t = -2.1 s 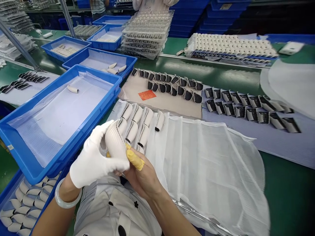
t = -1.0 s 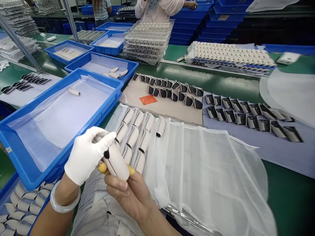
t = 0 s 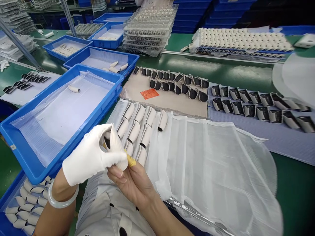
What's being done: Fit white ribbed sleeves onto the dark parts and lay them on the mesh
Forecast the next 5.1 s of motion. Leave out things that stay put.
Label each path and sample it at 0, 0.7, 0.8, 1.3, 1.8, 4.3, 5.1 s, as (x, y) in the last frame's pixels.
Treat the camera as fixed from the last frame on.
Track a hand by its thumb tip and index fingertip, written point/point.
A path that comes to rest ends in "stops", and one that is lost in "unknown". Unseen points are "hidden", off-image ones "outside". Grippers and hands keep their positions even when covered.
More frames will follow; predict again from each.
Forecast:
white ribbed shell with dark lining: (117, 148) (117, 153) (118, 153) (119, 150) (122, 148) (145, 101) (109, 154)
white ribbed sleeve: (74, 88) (74, 88) (74, 88) (74, 88) (74, 88) (80, 82) (101, 156)
left hand: (121, 150)/(113, 124) (116, 134)/(112, 126) (116, 134)/(112, 125) (119, 136)/(115, 123) (123, 138)/(117, 122) (83, 74)/(84, 78) (105, 138)/(102, 135)
right hand: (120, 150)/(116, 156) (121, 148)/(110, 155) (122, 148)/(110, 155) (125, 147)/(112, 152) (127, 144)/(115, 152) (142, 102)/(141, 107) (106, 164)/(102, 151)

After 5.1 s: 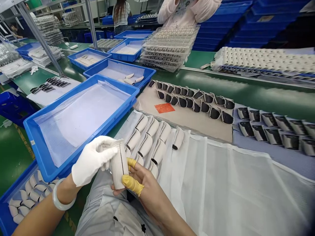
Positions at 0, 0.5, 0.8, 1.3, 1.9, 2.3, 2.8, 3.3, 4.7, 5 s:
white ribbed shell with dark lining: (122, 165) (115, 173) (115, 178) (117, 172) (120, 166) (121, 166) (121, 167) (120, 162) (122, 157) (123, 156)
white ribbed sleeve: (116, 167) (110, 174) (110, 179) hidden hidden hidden hidden hidden hidden hidden
left hand: (119, 148)/(116, 144) (103, 138)/(110, 152) (104, 140)/(109, 153) (106, 143)/(115, 144) (122, 167)/(118, 138) (122, 153)/(118, 137) (118, 143)/(116, 139) (116, 145)/(119, 136) (115, 143)/(115, 142) (115, 143)/(115, 141)
right hand: (120, 176)/(115, 161) (116, 178)/(111, 168) (115, 189)/(109, 173) (125, 175)/(113, 180) (129, 168)/(117, 180) (125, 166)/(114, 171) (121, 178)/(113, 169) (131, 163)/(113, 168) (129, 164)/(120, 159) (129, 166)/(121, 157)

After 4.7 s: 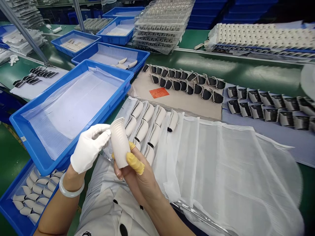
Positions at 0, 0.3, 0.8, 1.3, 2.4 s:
white ribbed shell with dark lining: (120, 143) (120, 143) (120, 145) (120, 148) (133, 144)
left hand: (112, 131)/(112, 129) (112, 130)/(112, 129) (115, 132)/(114, 123) (114, 127)/(114, 127) (125, 123)/(121, 126)
right hand: (127, 149)/(118, 145) (127, 151)/(119, 143) (122, 152)/(119, 142) (120, 157)/(117, 145) (138, 152)/(145, 155)

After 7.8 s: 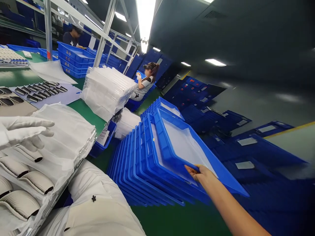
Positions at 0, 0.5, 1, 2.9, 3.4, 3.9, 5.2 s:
blue tray with white liner: (192, 147) (179, 152) hidden hidden hidden hidden hidden
right hand: (194, 158)/(190, 158) (139, 157)/(137, 159) outside unknown

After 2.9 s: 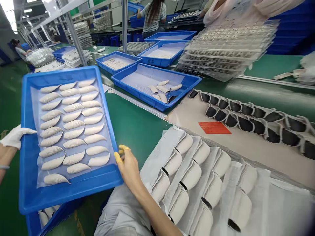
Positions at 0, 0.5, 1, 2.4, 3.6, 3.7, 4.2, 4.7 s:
blue tray full of white sleeves: (68, 134) (63, 142) hidden hidden (108, 140) (112, 138) (115, 136) (116, 134)
white ribbed sleeve: hidden hidden hidden (90, 177) (90, 177) (90, 177) (90, 177) (95, 173)
left hand: (48, 122)/(44, 125) (44, 169)/(44, 166) unknown
right hand: (117, 154)/(118, 150) (132, 182)/(127, 167) (164, 220)/(153, 208) (138, 204)/(133, 196) (149, 202)/(141, 197) (149, 201)/(142, 196) (142, 150)/(138, 151) (104, 164)/(106, 160)

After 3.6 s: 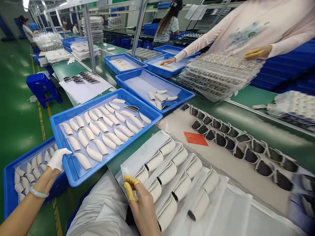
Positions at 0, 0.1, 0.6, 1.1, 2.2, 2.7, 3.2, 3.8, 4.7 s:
blue tray full of white sleeves: (103, 130) (107, 129) (110, 128) (111, 125) stops
white ribbed shell with dark lining: hidden hidden (97, 152) (96, 148) (123, 166) (138, 169) (144, 186) (140, 182) (133, 185)
white ribbed sleeve: (83, 161) (83, 161) (83, 161) (86, 156) (121, 154) (142, 163) (144, 173) (146, 188) (137, 187)
left hand: (71, 144)/(72, 146) (74, 147)/(73, 151) (75, 140)/(74, 138) (84, 158)/(85, 155) (114, 149)/(120, 147) (139, 167)/(136, 143) (137, 155)/(137, 153) (141, 164)/(140, 155) (137, 163)/(136, 161)
right hand: (129, 184)/(123, 180) (130, 183)/(124, 179) (132, 143)/(129, 144) (95, 152)/(97, 149) (124, 175)/(121, 159) (135, 184)/(137, 162) (149, 188)/(131, 182) (137, 189)/(128, 174) (128, 190)/(124, 182)

